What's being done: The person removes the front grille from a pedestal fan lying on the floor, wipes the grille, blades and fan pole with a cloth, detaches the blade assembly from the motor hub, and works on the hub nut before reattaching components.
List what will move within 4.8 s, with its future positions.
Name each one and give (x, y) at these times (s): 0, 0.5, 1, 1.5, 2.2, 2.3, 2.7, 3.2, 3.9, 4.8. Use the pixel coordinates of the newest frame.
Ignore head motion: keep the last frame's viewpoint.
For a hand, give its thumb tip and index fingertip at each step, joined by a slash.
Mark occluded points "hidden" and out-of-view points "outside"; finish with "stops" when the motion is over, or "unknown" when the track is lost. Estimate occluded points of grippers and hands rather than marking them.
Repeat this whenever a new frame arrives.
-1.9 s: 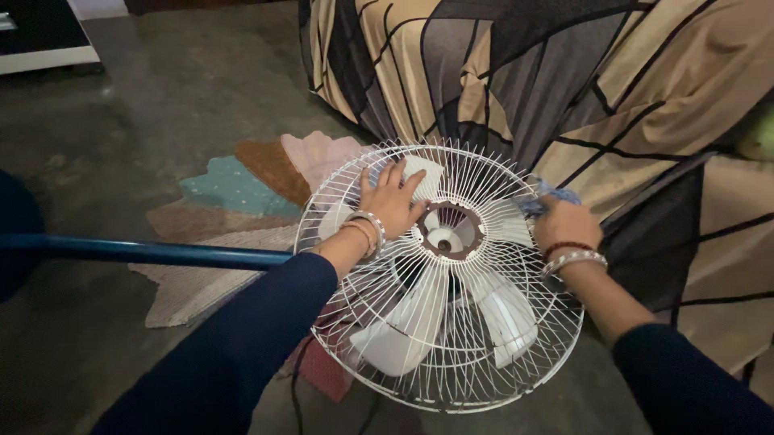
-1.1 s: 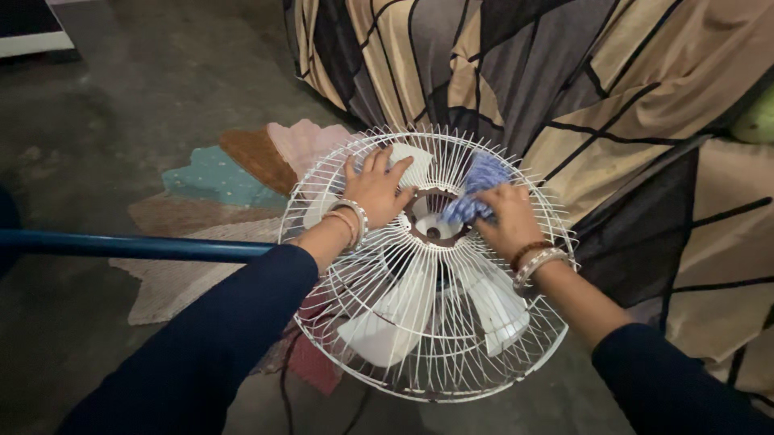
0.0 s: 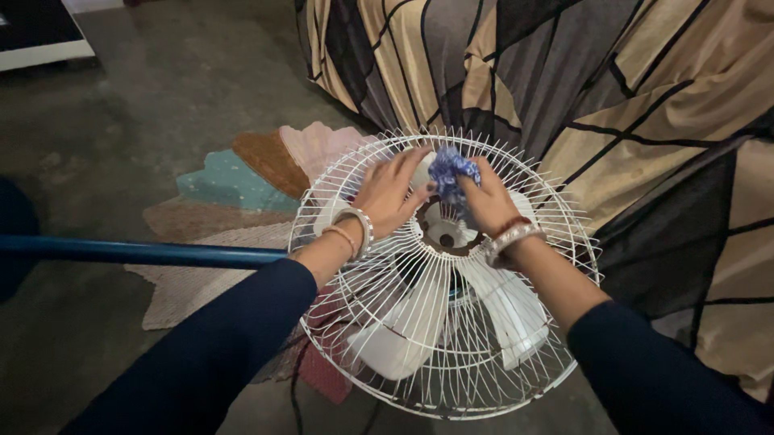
blue patterned cloth: (450, 175) (438, 160) (454, 164) (467, 224) (431, 190) (425, 196) (462, 238) (409, 166) (419, 196) (426, 220)
left hand: (435, 187)/(431, 145) (416, 180)/(435, 163) (442, 191)/(456, 179) (447, 245)/(466, 247) (407, 191)/(427, 185) (394, 204)/(418, 204) (439, 268)/(458, 264) (382, 193)/(396, 189) (384, 217)/(406, 212) (399, 225)/(416, 223)
right hand: (462, 179)/(457, 173) (446, 241)/(456, 174) (477, 265)/(472, 173) (475, 267)/(469, 170) (475, 267)/(467, 176) (477, 268)/(467, 177) (479, 263)/(469, 175) (461, 263)/(454, 184) (452, 248)/(456, 181) (429, 278)/(432, 201)

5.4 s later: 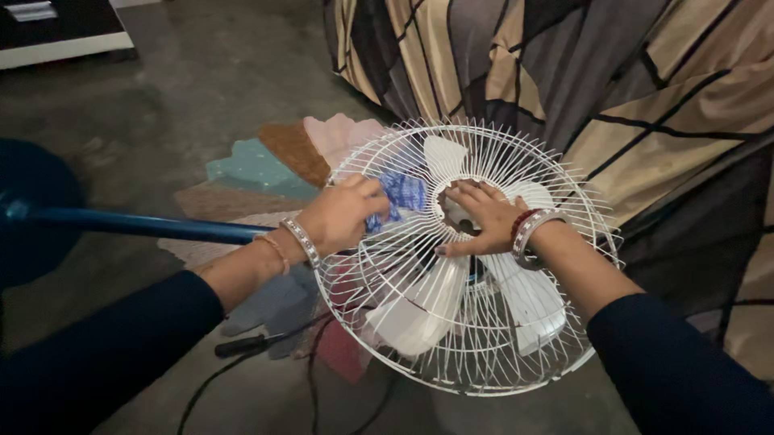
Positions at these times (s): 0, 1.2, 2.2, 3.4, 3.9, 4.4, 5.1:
blue pedestal fan with white grille: (463, 250) (463, 250) (463, 250) (479, 256) (467, 248) (473, 250) (471, 229)
blue patterned cloth: (395, 197) (314, 243) (303, 278) stops
left hand: (358, 221)/(381, 212) (313, 260)/(327, 246) (336, 255)/(343, 242) (368, 334)/(374, 336) (380, 311)/(387, 311) (392, 286)/(400, 284) (403, 246)/(411, 245)
right hand: (449, 259)/(451, 194) (484, 239)/(487, 194) (436, 301)/(438, 246) (475, 341)/(473, 326) (499, 349)/(497, 338) (512, 337)/(514, 325) (465, 257)/(474, 242)

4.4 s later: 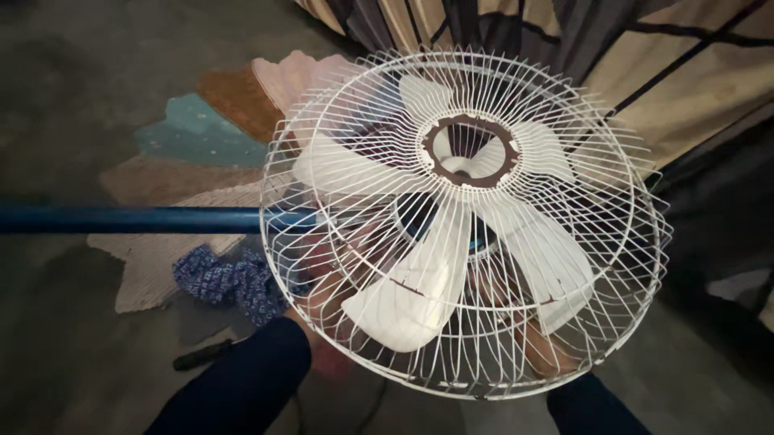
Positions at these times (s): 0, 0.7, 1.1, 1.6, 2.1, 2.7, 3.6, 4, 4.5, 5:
blue pedestal fan with white grille: (460, 220) (452, 195) (448, 192) (455, 183) (454, 193) (459, 186) (439, 170) (438, 176) (434, 166) (440, 133)
left hand: (368, 262)/(376, 258) (376, 213)/(386, 210) (373, 207)/(385, 208) (394, 205)/(394, 208) (373, 245)/(378, 225) (386, 217)/(386, 205) (359, 221)/(363, 195) (361, 229)/(366, 204) (369, 208)/(369, 182) (369, 183)/(371, 158)
right hand: (509, 315)/(509, 296) (449, 224)/(459, 203) (450, 230)/(451, 207) (454, 211)/(467, 190) (454, 273)/(457, 255) (460, 251)/(464, 236) (459, 247)/(457, 250) (453, 268)/(462, 258) (450, 257)/(460, 218) (463, 220)/(493, 158)

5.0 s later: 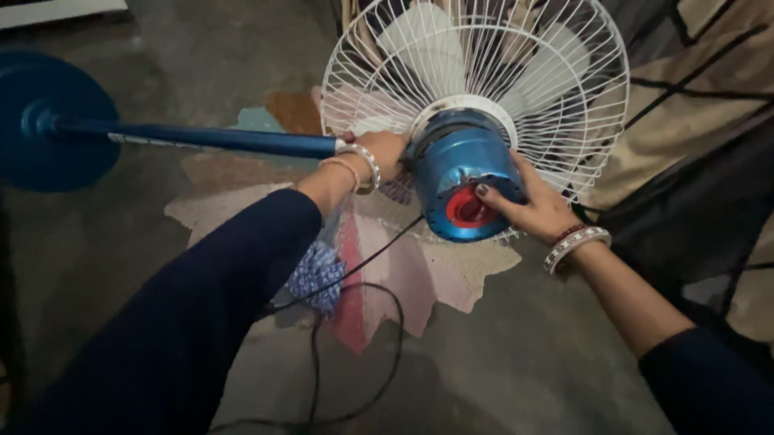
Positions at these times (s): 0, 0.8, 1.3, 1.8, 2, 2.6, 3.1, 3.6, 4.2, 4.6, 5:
blue pedestal fan with white grille: (466, 127) (461, 132) (466, 132) (465, 134) (466, 133) (469, 154) (451, 203) (446, 220) (444, 222) (435, 224) (444, 222)
left hand: (399, 169)/(402, 149) (399, 169)/(401, 148) (400, 170)/(401, 147) (396, 164)/(402, 147) (395, 156)/(403, 141) (402, 160)/(407, 145) (408, 183)/(405, 173) (411, 192)/(402, 181) (404, 192)/(404, 178) (332, 187)/(338, 175) (214, 267)/(210, 266)
right hand: (483, 195)/(512, 148) (554, 186)/(543, 172) (536, 217)/(547, 230) (579, 203)/(539, 205) (583, 199)/(532, 199) (575, 213)/(535, 196) (581, 241)/(552, 251) (563, 242)/(525, 260) (536, 178)/(564, 169) (344, 186)/(346, 155) (222, 284)/(223, 273)

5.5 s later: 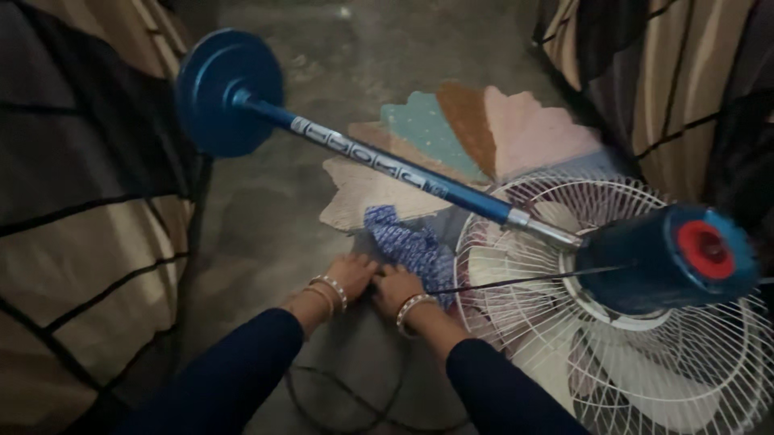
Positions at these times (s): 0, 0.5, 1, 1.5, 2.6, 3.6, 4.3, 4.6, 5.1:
black-handled screwdriver: (369, 278) (456, 148) (766, 149) outside outside outside outside outside outside
left hand: (366, 277)/(369, 270) (462, 168)/(466, 148) (750, 164)/(764, 107) outside outside outside outside outside outside
right hand: (376, 298)/(375, 280) (462, 198)/(478, 180) (691, 245)/(765, 186) (721, 286)/(739, 245) (725, 320)/(762, 246) (722, 318)/(757, 251) (713, 308)/(739, 263) (716, 307)/(744, 257) (717, 307)/(748, 262)

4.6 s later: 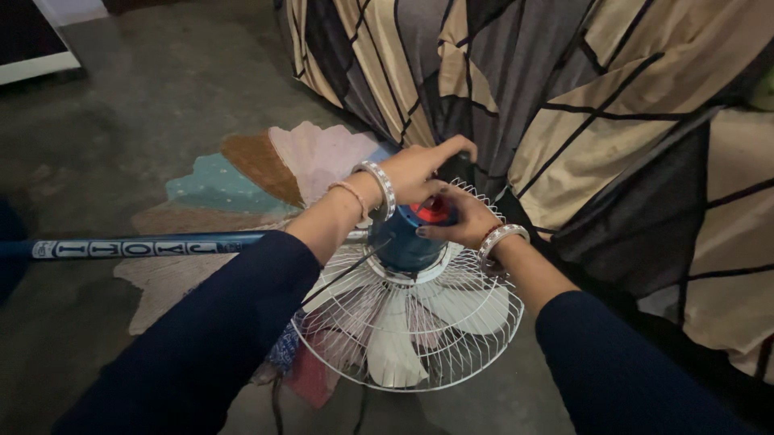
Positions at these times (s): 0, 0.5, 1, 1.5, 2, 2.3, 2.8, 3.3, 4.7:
black-handled screwdriver: (449, 169) (450, 166) (437, 159) (437, 157) (434, 158) (419, 159) (411, 151) (409, 153) (411, 143)
left hand: (440, 185)/(469, 153) (450, 180)/(465, 145) (436, 175)/(457, 143) (435, 173)/(451, 140) (430, 171)/(449, 137) (418, 171)/(434, 136) (411, 164)/(417, 126) (411, 169)/(414, 132) (415, 154)/(416, 112)
right hand: (421, 237)/(424, 194) (424, 235)/(429, 196) (421, 237)/(431, 192) (416, 244)/(435, 202) (414, 244)/(427, 189) (418, 246)/(417, 192) (422, 247)/(417, 177) (428, 248)/(424, 166) (420, 247)/(425, 164)

